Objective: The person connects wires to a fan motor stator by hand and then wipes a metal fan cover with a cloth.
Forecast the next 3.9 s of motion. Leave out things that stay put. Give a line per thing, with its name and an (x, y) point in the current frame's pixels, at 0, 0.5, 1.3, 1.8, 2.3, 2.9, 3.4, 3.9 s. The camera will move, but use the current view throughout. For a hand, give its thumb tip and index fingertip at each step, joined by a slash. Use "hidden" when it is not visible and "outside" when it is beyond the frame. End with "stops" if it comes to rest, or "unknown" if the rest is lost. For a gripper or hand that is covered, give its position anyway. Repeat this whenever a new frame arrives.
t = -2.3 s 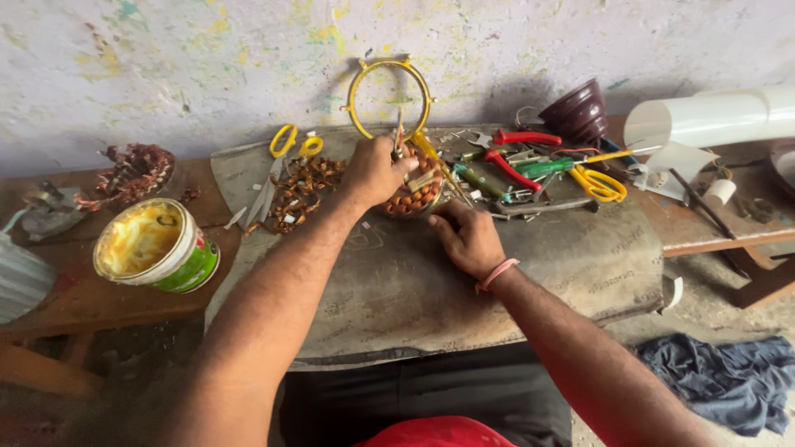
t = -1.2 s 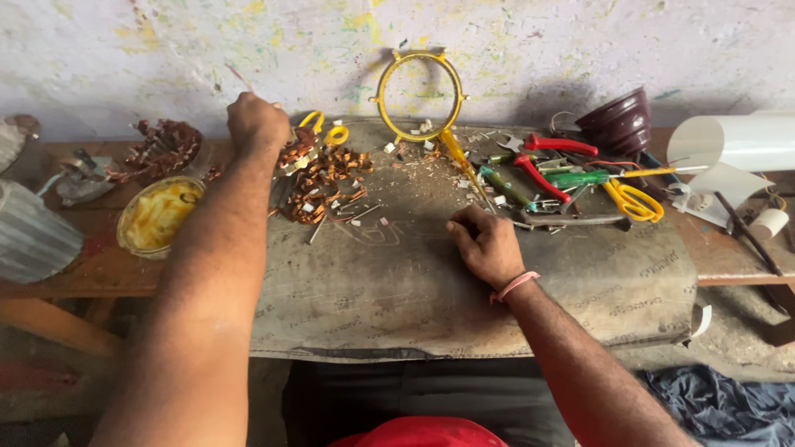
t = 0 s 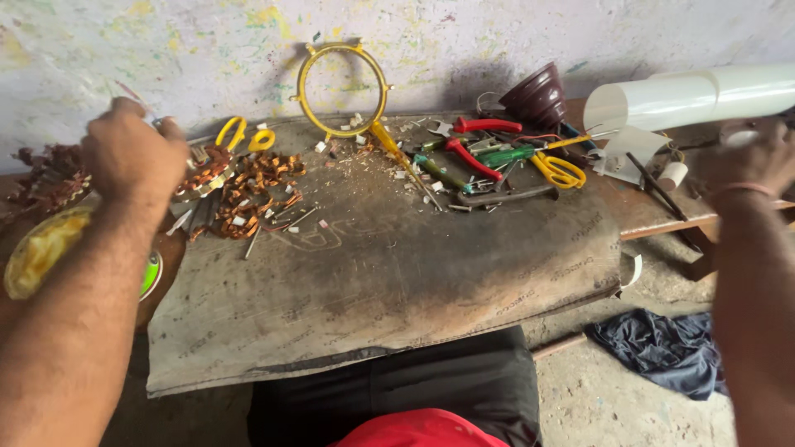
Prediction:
round maroon metal fan cover: (745, 143) (652, 155) (375, 192) (340, 205) (339, 206) (346, 206) (347, 211) (341, 221)
small steel ball bearing: hidden hidden hidden (304, 216) (318, 210) (371, 175) (417, 221) (436, 245)
left hand: (171, 125)/(143, 120) (224, 175)/(211, 171) (329, 200)/(349, 201) (331, 218)/(340, 203) (332, 225)/(334, 204) (330, 227)/(334, 206) (332, 208)/(327, 199) (333, 219)/(291, 192)

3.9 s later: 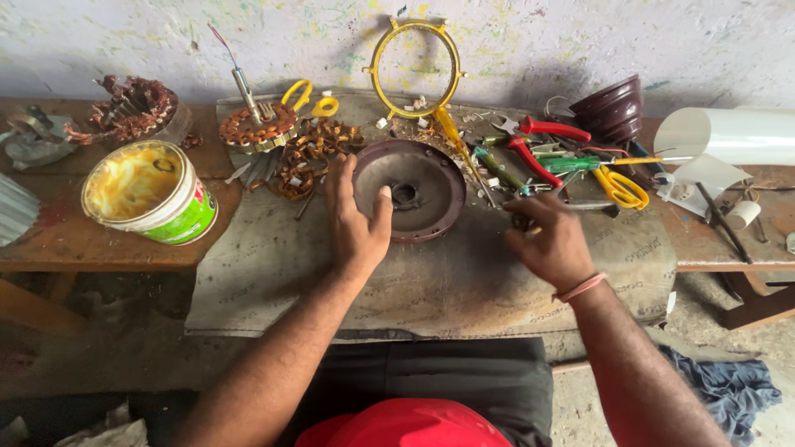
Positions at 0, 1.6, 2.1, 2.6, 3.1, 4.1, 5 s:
round maroon metal fan cover: (407, 190) (338, 270) (338, 270) (338, 270) (338, 270) (338, 270) (390, 137)
small steel ball bearing: (520, 222) (500, 211) stops
dark blue cloth: (723, 392) hidden hidden (682, 379) (459, 311) (470, 284) (453, 303)
left hand: (385, 191)/(350, 157) (322, 320)/(313, 282) (338, 307)/(329, 271) (434, 323)/(431, 267) (434, 276)/(438, 282) (375, 205)/(371, 210) (398, 100)/(381, 86)

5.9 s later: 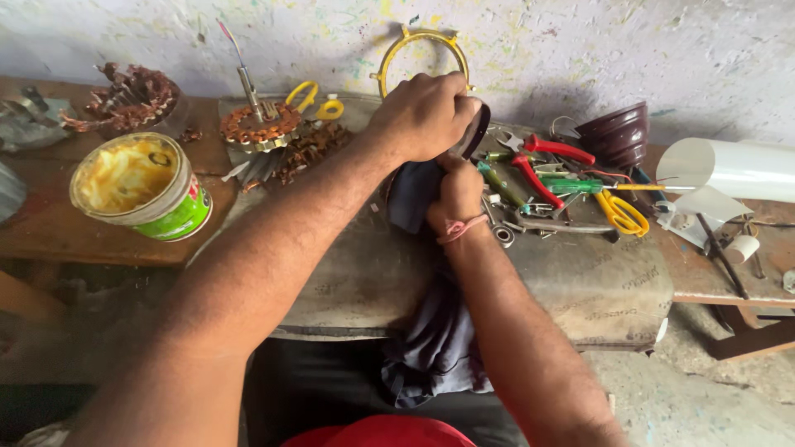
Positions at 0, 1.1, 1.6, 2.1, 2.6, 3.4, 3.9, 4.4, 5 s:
dark blue cloth: (435, 323) (438, 313) (446, 321) (442, 323) (439, 321) (449, 320) (429, 323) (450, 322) (453, 318)
left hand: (472, 100)/(455, 101) (464, 99)/(448, 104) (461, 100)/(449, 102) (467, 98)/(454, 99) (466, 101)/(450, 105) (461, 106)/(447, 112) (463, 107)/(450, 113) (461, 108)/(447, 111) (448, 105)/(435, 108)
right hand: (434, 151)/(423, 143) (471, 164)/(467, 156) (417, 208)/(419, 169) (410, 201)/(420, 175) (469, 164)/(471, 169) (425, 181)/(428, 159) (433, 156)/(427, 150) (418, 185)/(421, 175) (421, 173)/(421, 158)

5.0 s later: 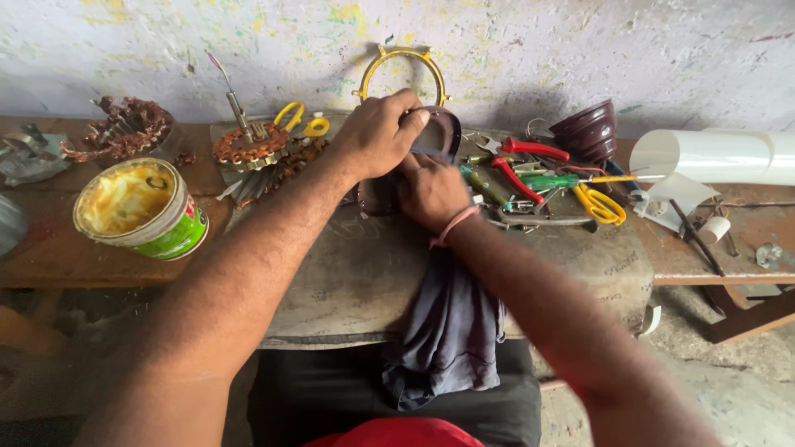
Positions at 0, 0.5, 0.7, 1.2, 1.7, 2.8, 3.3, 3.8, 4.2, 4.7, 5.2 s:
round maroon metal fan cover: (410, 159) (411, 164) (401, 167) (386, 171) (388, 160) (399, 152) (401, 156) (400, 156) (399, 158) (400, 160) (394, 155)
dark blue cloth: (447, 317) (433, 321) (438, 323) (442, 321) (439, 319) (439, 319) (448, 323) (482, 276) (445, 320) (451, 323) (431, 313)
left hand: (425, 115)/(414, 119) (422, 121)/(412, 122) (405, 119)/(406, 107) (409, 123)/(402, 111) (373, 146)/(356, 141) (403, 117)/(408, 105) (408, 117)/(415, 109) (409, 119)/(415, 116) (404, 123)/(411, 112) (406, 124)/(412, 114) (398, 120)/(404, 113)
right hand: (407, 180)/(406, 167) (414, 156)/(412, 155) (435, 173)/(443, 166) (440, 187)/(445, 193) (433, 190)/(445, 200) (390, 176)/(387, 148) (396, 203)/(390, 176) (420, 167)/(420, 160) (391, 197)/(386, 190) (396, 207)/(393, 200) (398, 169)/(401, 160)

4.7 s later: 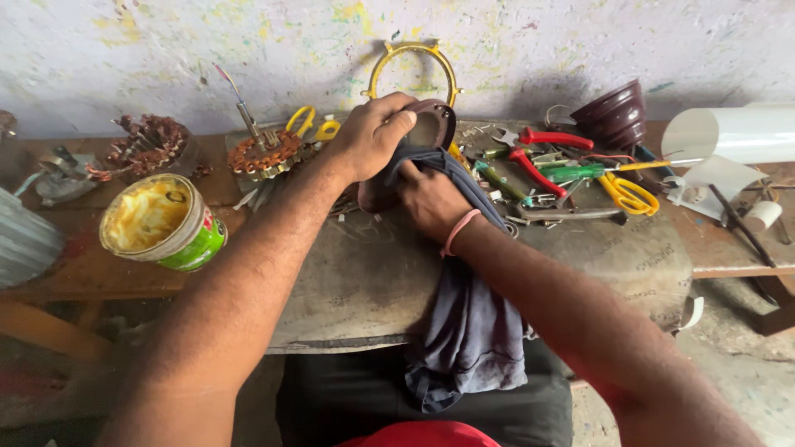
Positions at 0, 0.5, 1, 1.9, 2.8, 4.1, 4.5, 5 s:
dark blue cloth: (470, 317) (448, 307) (461, 309) (466, 302) (466, 311) (455, 295) (419, 291) (423, 275)
left hand: (411, 113)/(418, 102) (403, 110)/(410, 102) (400, 108)/(406, 100) (403, 109)/(409, 101) (402, 104)/(409, 98) (398, 110)/(413, 104) (398, 109)/(407, 108) (386, 106)/(402, 107)
right hand: (407, 200)/(404, 192) (407, 160)/(411, 151) (475, 179)/(456, 172) (443, 159)/(440, 175) (409, 185)/(394, 153) (461, 148)/(468, 135) (382, 144)/(384, 129) (434, 156)/(437, 147)

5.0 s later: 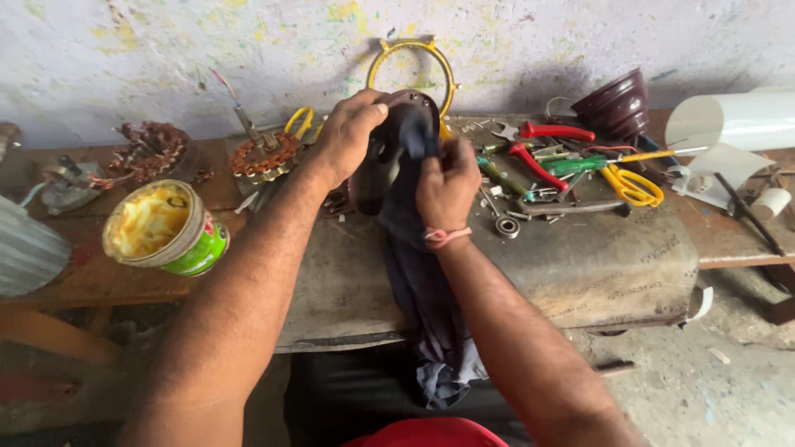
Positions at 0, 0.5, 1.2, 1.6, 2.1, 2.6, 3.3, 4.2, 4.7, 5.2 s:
dark blue cloth: (425, 279) (429, 285) (417, 271) (422, 286) (419, 281) (420, 292) (422, 287) (420, 267) (421, 296) (426, 279)
right hand: (432, 159)/(434, 151) (409, 160)/(417, 134) (426, 136)/(429, 125) (372, 195)/(356, 174) (409, 141)/(416, 137) (390, 182)/(395, 163) (380, 154)/(381, 123) (434, 125)/(443, 116) (375, 147)/(381, 112) (460, 149)/(459, 132)

